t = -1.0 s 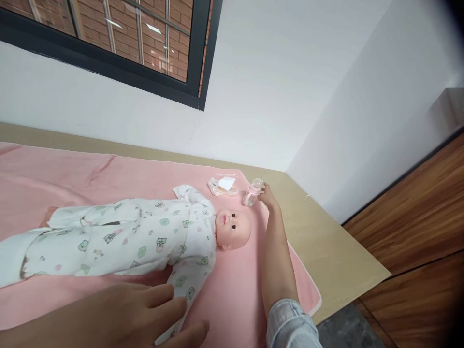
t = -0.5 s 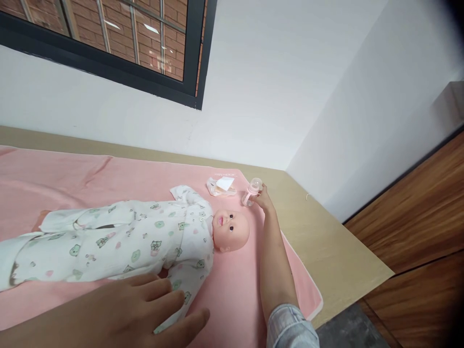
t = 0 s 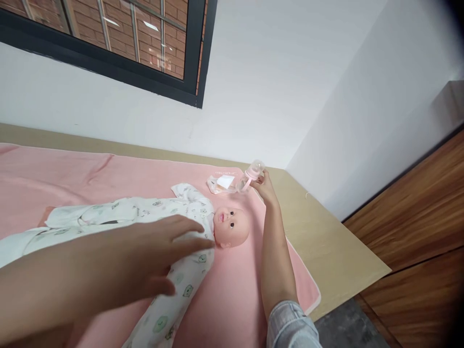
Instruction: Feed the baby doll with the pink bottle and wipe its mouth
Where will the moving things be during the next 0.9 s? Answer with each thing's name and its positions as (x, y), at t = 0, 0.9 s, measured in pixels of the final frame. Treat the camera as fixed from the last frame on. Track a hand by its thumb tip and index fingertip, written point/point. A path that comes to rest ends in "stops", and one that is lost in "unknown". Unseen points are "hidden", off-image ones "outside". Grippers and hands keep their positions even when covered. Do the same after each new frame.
pink baby bottle: (249, 178) (194, 183)
clear bottle cap: (257, 168) (210, 169)
left hand: (168, 279)/(211, 251) (196, 199)/(205, 165)
right hand: (247, 181)/(258, 167) (193, 198)/(201, 164)

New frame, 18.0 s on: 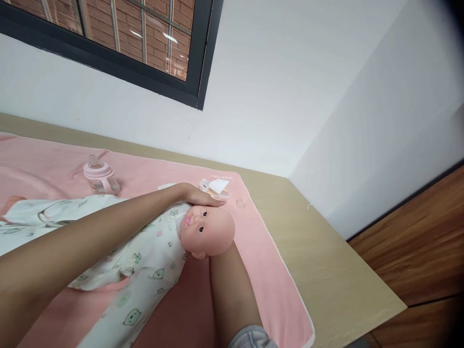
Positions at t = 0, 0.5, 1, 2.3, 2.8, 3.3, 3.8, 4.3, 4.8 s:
white tissue: (218, 185) (218, 185) (218, 185) (193, 193) (188, 194) (182, 192) (183, 219) (190, 226) (189, 225)
right hand: (203, 264)/(202, 259) (227, 195)/(226, 197) unknown

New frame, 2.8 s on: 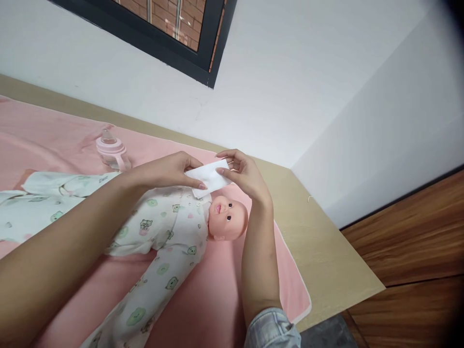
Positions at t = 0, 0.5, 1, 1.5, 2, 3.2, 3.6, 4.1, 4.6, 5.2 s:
white tissue: (210, 177) (204, 174) (205, 200) (210, 207) (209, 207) (215, 196) (216, 204) (216, 203) (213, 202) (211, 203)
left hand: (207, 188)/(201, 187) (211, 177)/(211, 176) (212, 201)/(201, 202) (210, 210)/(203, 209) (207, 207)/(202, 207) (213, 198)/(214, 202) (210, 205)/(207, 209) (210, 202)/(206, 203) (205, 206)/(203, 204) (211, 206)/(202, 203)
right hand: (218, 169)/(217, 157) (213, 172)/(214, 151) (236, 172)/(235, 162) (234, 182)/(234, 178) stops

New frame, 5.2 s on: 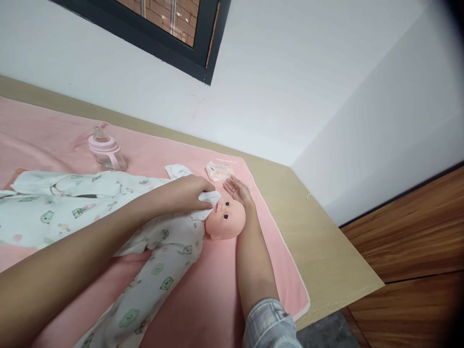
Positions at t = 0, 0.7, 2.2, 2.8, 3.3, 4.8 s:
white tissue: (207, 202) (210, 197) (210, 198) (202, 170) (232, 174) (225, 170)
left hand: (207, 205)/(198, 202) (212, 198)/(210, 202) (214, 198)/(205, 201) (203, 175)/(200, 173) (167, 144)/(167, 143) unknown

